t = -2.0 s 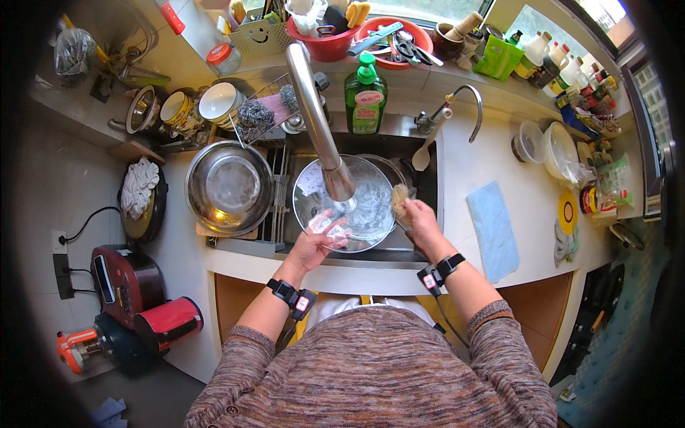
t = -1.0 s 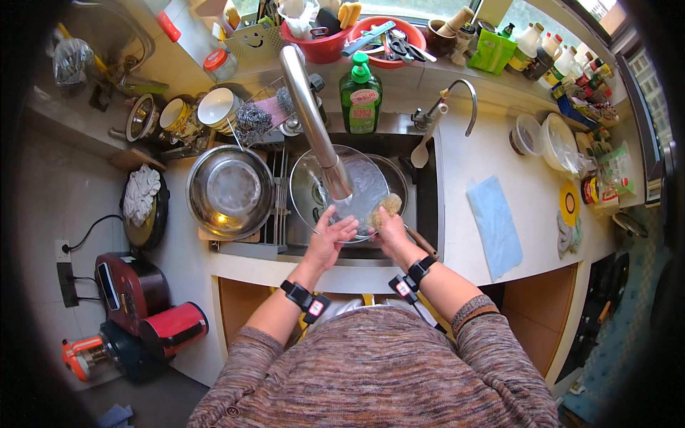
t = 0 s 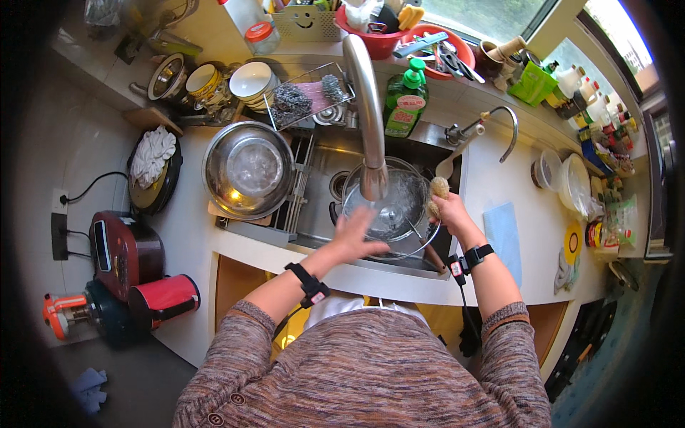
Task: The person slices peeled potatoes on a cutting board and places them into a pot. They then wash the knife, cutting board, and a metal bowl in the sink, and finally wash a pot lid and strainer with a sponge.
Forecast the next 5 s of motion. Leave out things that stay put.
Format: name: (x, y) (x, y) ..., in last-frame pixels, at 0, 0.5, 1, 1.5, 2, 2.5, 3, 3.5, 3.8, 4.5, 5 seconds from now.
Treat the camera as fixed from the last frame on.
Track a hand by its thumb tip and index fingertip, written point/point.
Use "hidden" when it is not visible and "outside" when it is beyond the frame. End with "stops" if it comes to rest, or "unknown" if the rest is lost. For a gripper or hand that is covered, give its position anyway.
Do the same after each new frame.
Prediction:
glass pot lid with black knob: (391, 209) (387, 210) (378, 216) (378, 217) (374, 200) (375, 221) (405, 198) (327, 206) (270, 186) (254, 173) (255, 167)
beige loofah sponge: (438, 194) (408, 190) (410, 181) (400, 186) (412, 199) (413, 186) (441, 212) (426, 222) (419, 220) (414, 239) (388, 233)
wire strainer with wooden handle: (389, 204) (389, 204) (389, 204) (389, 204) (389, 204) (389, 204) (389, 204) (389, 204) (389, 204) (384, 201) (380, 193)
left hand: (380, 249)/(373, 214) (377, 212)/(382, 209) (356, 213)/(363, 208) (362, 209)/(368, 207) (340, 190)/(347, 188) (357, 208)/(363, 206) (388, 208)/(391, 201) (310, 229)/(313, 219) (252, 213)/(257, 204) (245, 185)/(233, 167) (371, 220)/(381, 226)
right hand: (430, 195)/(428, 198) (410, 192)/(413, 173) (402, 188)/(398, 187) (393, 193)/(390, 189) (407, 202)/(414, 204) (418, 181)/(399, 191) (449, 207)/(433, 213) (431, 216)/(421, 225) (422, 218)/(415, 223) (412, 242)/(418, 242) (390, 231)/(384, 234)

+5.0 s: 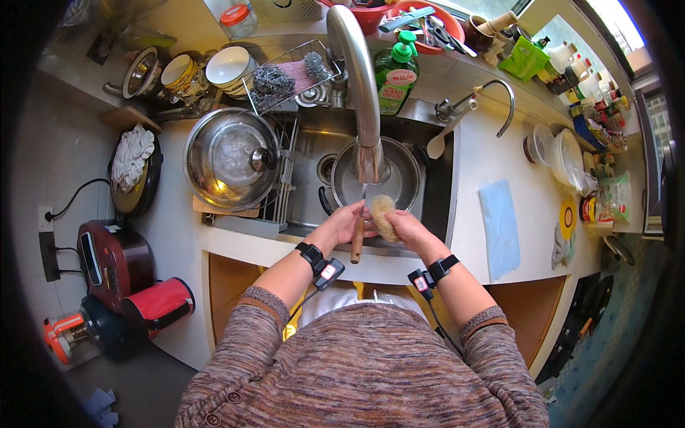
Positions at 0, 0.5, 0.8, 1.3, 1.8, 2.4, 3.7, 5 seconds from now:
beige loofah sponge: (382, 215) (386, 176) (376, 171) (380, 172) (373, 185) (392, 186) (405, 183) (376, 184)
wire strainer with wooden handle: (370, 174) (390, 167) (391, 186) (389, 183) (384, 180) (385, 171) (377, 178) (352, 193)
left hand: (363, 203)/(374, 208) (351, 235)/(359, 227) (346, 251)/(355, 243) (339, 242)/(347, 236) (336, 237)/(343, 221) (343, 239)/(354, 209) (382, 181)/(384, 181) (350, 194)/(352, 208)
right hand: (384, 214)/(378, 217) (394, 180)/(397, 169) (376, 177)/(381, 172) (382, 177)/(388, 173) (388, 190)/(390, 176) (398, 180)/(380, 180) (407, 187)/(414, 174) (374, 191)/(379, 178)

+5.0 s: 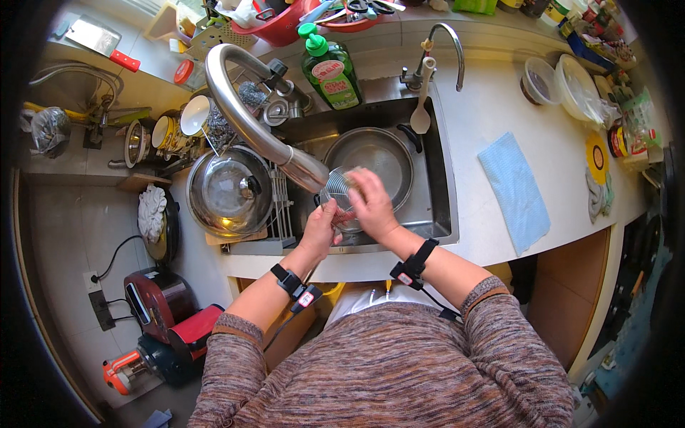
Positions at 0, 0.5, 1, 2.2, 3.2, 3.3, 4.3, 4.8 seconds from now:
beige loofah sponge: (353, 182) (375, 174) (355, 179) (403, 171) (357, 187) (355, 178) (364, 148) (340, 149)
wire strainer with wooden handle: (347, 193) (348, 188) (349, 185) (368, 181) (377, 170) (379, 169) (367, 169) (380, 172)
left hand: (332, 199)/(339, 211) (319, 187)/(337, 193) (329, 184)/(346, 195) (343, 202)/(331, 171) (367, 212)/(370, 214) (368, 212)/(370, 215) (363, 213)/(364, 213) (364, 215)/(365, 218)
right hand: (353, 189)/(355, 175) (367, 179)/(375, 166) (358, 185)/(359, 169) (393, 182)/(390, 174) (364, 188)/(361, 177) (367, 181)/(363, 170) (375, 154)/(375, 150) (348, 171)/(341, 161)

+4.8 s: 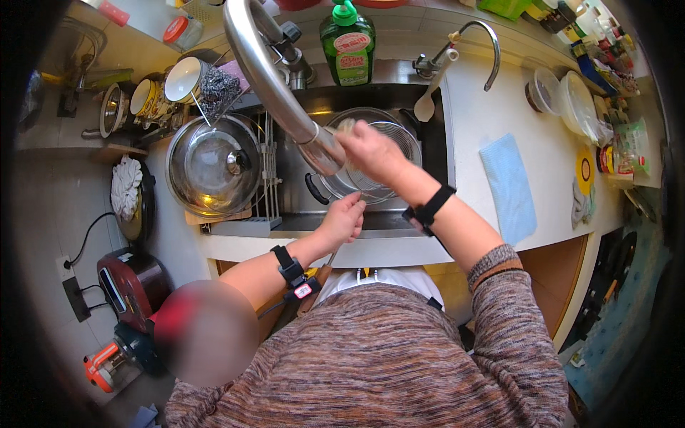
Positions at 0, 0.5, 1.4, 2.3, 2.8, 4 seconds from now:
beige loofah sponge: (346, 128) (362, 172) (390, 169) (397, 163) (399, 139) (396, 163)
wire strainer with wooden handle: (383, 156) (352, 130) (365, 156) (376, 136) (378, 140) (364, 157)
left hand: (363, 200)/(363, 203) (344, 177)/(346, 177) (284, 77)/(295, 82) (366, 160)/(375, 159) (368, 179)/(376, 180) (344, 188)/(351, 195)
right hand: (352, 152)/(345, 141) (369, 164)/(362, 168) (389, 164)/(391, 167) (396, 155)/(396, 157) (398, 135)/(401, 131) (395, 163)/(389, 169)

